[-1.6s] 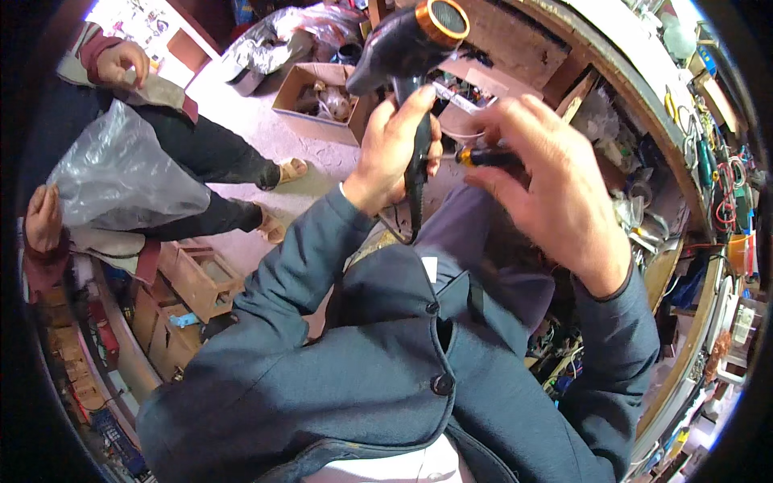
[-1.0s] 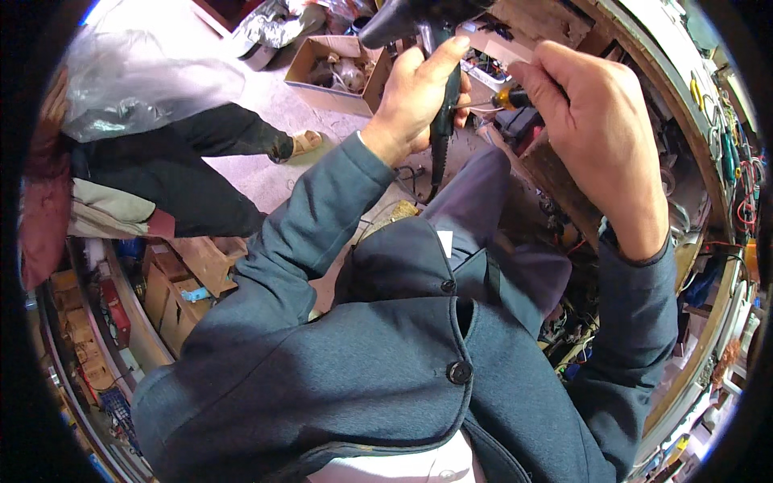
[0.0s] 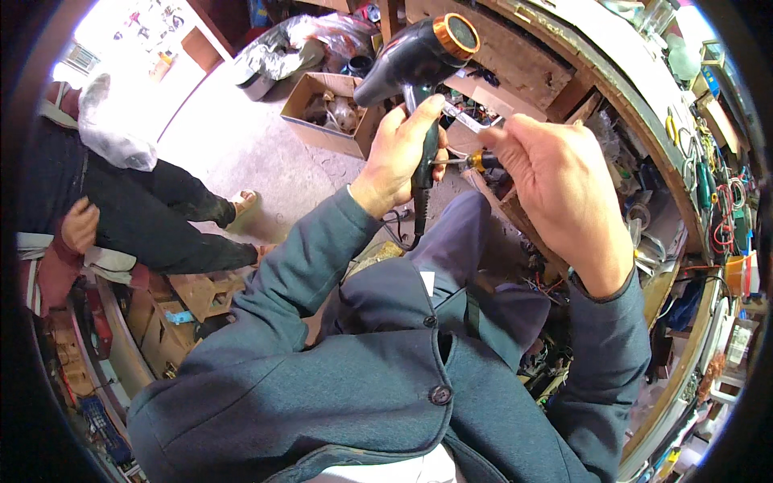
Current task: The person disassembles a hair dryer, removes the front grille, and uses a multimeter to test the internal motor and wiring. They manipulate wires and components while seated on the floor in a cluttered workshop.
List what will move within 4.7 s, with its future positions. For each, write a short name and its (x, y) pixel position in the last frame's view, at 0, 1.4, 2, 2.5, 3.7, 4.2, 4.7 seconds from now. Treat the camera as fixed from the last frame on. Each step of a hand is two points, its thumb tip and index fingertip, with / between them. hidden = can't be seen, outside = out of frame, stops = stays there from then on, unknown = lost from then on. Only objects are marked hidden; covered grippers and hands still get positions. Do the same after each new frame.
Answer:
black hair dryer with orange ring: (414, 69) (413, 67) (415, 72) (415, 77) (411, 75) (426, 56) (448, 69)
short yellow and black screwdriver: (479, 161) (482, 146) (486, 147) (495, 148) (678, 127) (675, 128) (531, 122)
left hand: (435, 97)/(439, 115) (438, 91)/(438, 110) (439, 95)/(442, 114) (438, 98)/(442, 118) (413, 101)/(425, 120) (403, 86)/(446, 112) (433, 101)/(465, 127)
right hand: (502, 157)/(508, 145) (498, 147)/(501, 133) (503, 155)/(505, 131) (518, 157)/(520, 150) (667, 122)/(671, 127) (673, 125)/(669, 125) (545, 140)/(550, 117)

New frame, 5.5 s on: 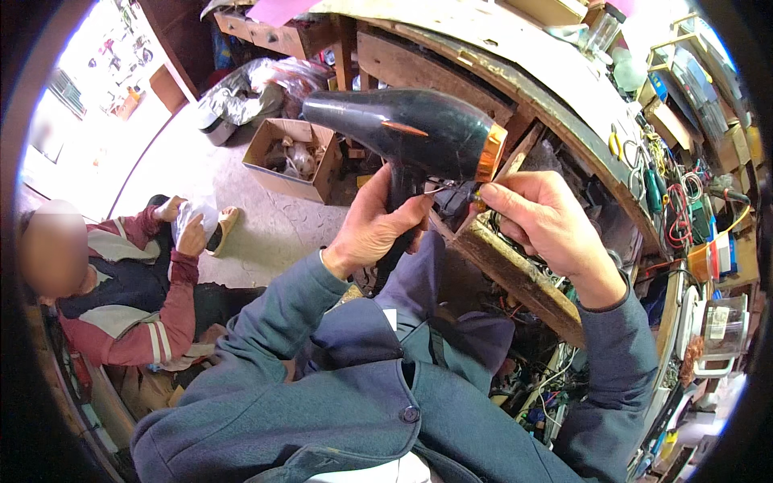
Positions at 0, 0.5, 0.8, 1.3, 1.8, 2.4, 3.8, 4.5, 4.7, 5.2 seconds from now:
black hair dryer with orange ring: (408, 136) (411, 148) (414, 151) (416, 147) (414, 136) (413, 130) (399, 135) (397, 134) (396, 135) (393, 142)
short yellow and black screwdriver: (478, 196) (481, 209) (470, 217) (471, 211) (481, 189) (485, 174) (469, 177) (464, 176) (462, 172) (454, 176)
left hand: (428, 198)/(424, 180) (429, 214)/(428, 179) (435, 215)/(430, 190) (437, 213)/(434, 180) (431, 191)/(429, 185) (434, 182)/(432, 184) (422, 183)/(419, 183) (420, 182)/(418, 185) (416, 182)/(415, 189) (415, 184)/(413, 192)
right hand: (484, 194)/(490, 214) (478, 208)/(484, 233) (474, 234)/(492, 214) (472, 225)/(483, 219) (498, 178)/(506, 186) (496, 169)/(522, 171) (486, 180)/(496, 178) (483, 173)/(488, 151) (478, 173)/(487, 148) (473, 176)/(474, 157)

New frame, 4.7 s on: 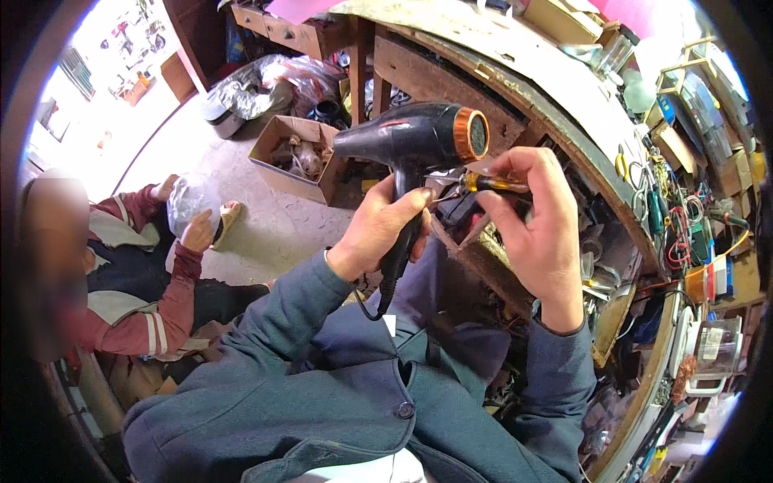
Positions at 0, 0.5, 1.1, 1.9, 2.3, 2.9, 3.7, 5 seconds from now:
black hair dryer with orange ring: (409, 141) (406, 148) (396, 147) (398, 148) (402, 146) (398, 146) (392, 151) (348, 146)
short yellow and black screwdriver: (476, 182) (467, 186) (456, 177) (459, 181) (463, 177) (451, 185) (424, 194) (638, 167)
left hand: (427, 189)/(424, 196) (425, 191)/(422, 199) (413, 189)/(412, 200) (413, 191)/(411, 201) (412, 189)/(414, 201) (390, 170)/(407, 200) (430, 206)/(417, 177) (371, 197)/(361, 183)
right hand: (490, 184)/(501, 160) (485, 187)/(487, 168) (464, 184)/(469, 163) (467, 191)/(477, 173) (468, 186)/(480, 161) (471, 207)/(475, 195) (416, 197)/(423, 190) (633, 165)/(640, 167)

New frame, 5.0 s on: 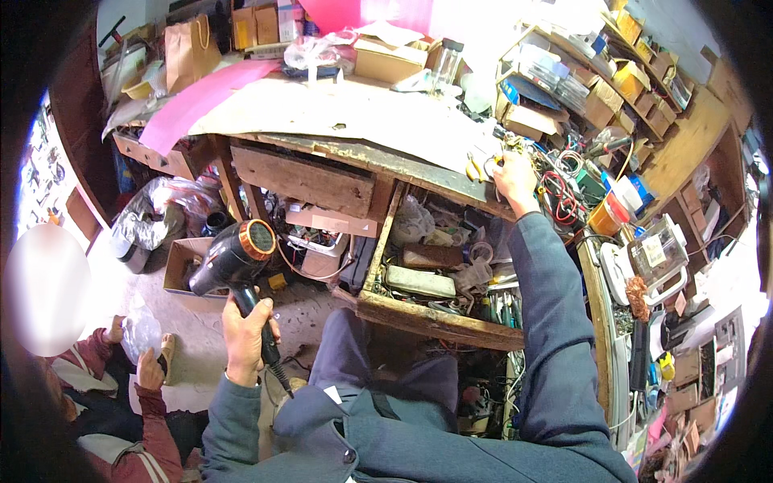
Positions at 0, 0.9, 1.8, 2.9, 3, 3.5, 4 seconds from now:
black hair dryer with orange ring: (233, 262) (275, 210) (311, 216) (285, 218) (268, 218) (273, 221) (289, 213)
long green-handled screwdriver: (517, 182) (517, 182) (517, 182) (517, 182) (522, 179) (539, 166) (557, 150)
left hand: (265, 298)/(255, 289) (304, 251)/(308, 242) (345, 292)/(337, 246) (323, 284)/(318, 262) (311, 282)/(305, 260) (313, 287)/(306, 268) (337, 269)/(331, 258)
right hand: (491, 163)/(500, 161) (391, 292)/(394, 290) (351, 319)/(361, 316) (441, 232)/(450, 234) (501, 193)/(508, 193) (538, 161)/(536, 165) (565, 152)/(559, 146)

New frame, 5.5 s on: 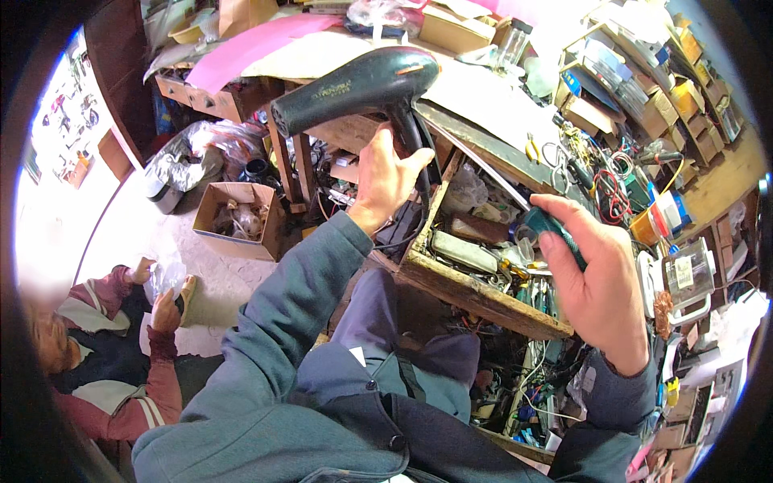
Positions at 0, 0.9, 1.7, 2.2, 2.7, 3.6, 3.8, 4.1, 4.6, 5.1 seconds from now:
black hair dryer with orange ring: (368, 91) (358, 99) (361, 100) (360, 101) (363, 106) (351, 110) (353, 114) (356, 116) (364, 124) (362, 126)
long green-handled screwdriver: (507, 190) (498, 178) (505, 179) (511, 181) (515, 185) (498, 197) (515, 192) (508, 195) (522, 205) (519, 203)
left hand: (427, 152)/(408, 137) (413, 158)/(398, 152) (411, 163)/(394, 143) (402, 164)/(383, 140) (397, 173)/(386, 144) (390, 171)/(377, 142) (389, 174)/(376, 142) (391, 176)/(377, 141) (390, 180)/(380, 145) (384, 182)/(375, 154)
right hand: (549, 239)/(543, 208) (545, 229)/(540, 193) (557, 233)/(549, 197) (563, 233)/(556, 198) (561, 238)/(553, 200) (550, 250)/(539, 211) (562, 247)/(554, 209) (560, 249)/(551, 212) (573, 253)/(560, 222) (577, 256)/(554, 212)

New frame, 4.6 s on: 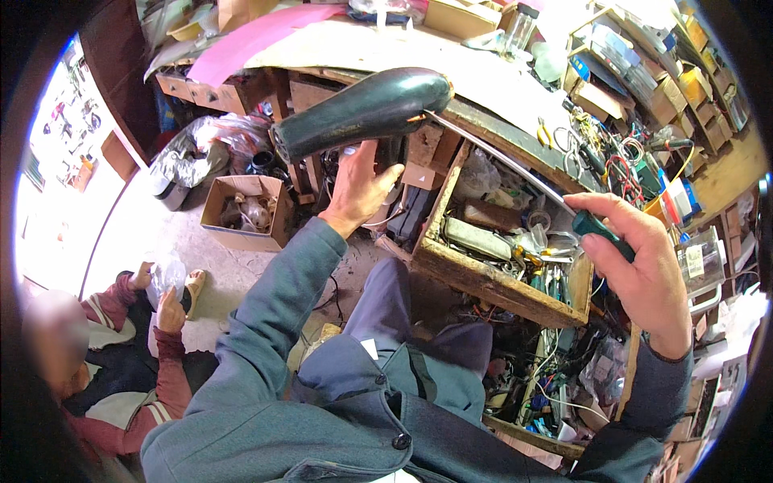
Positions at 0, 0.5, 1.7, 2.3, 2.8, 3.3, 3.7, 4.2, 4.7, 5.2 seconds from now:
black hair dryer with orange ring: (371, 110) (369, 112) (447, 110) (452, 117) stops
long green-handled screwdriver: (541, 190) (536, 187) (581, 201) (584, 216) (590, 210) (584, 213) (588, 213) (596, 198) stops
left hand: (399, 166)/(388, 131) (393, 168)/(383, 141) (441, 175)/(441, 130) (447, 179)/(442, 142) (446, 180)/(443, 142) (445, 180)/(439, 146) (447, 178)/(439, 142) (444, 180)/(445, 144) (445, 178)/(443, 146) (441, 177)/(443, 139)
right hand: (592, 239)/(578, 207) (596, 242)/(572, 196) (612, 240)/(594, 215) (613, 262)/(603, 240) (622, 245)/(608, 219) (618, 243)/(599, 226) (619, 247)/(604, 227) (626, 236)/(611, 212) (627, 245)/(615, 214) (627, 244)/(614, 211)

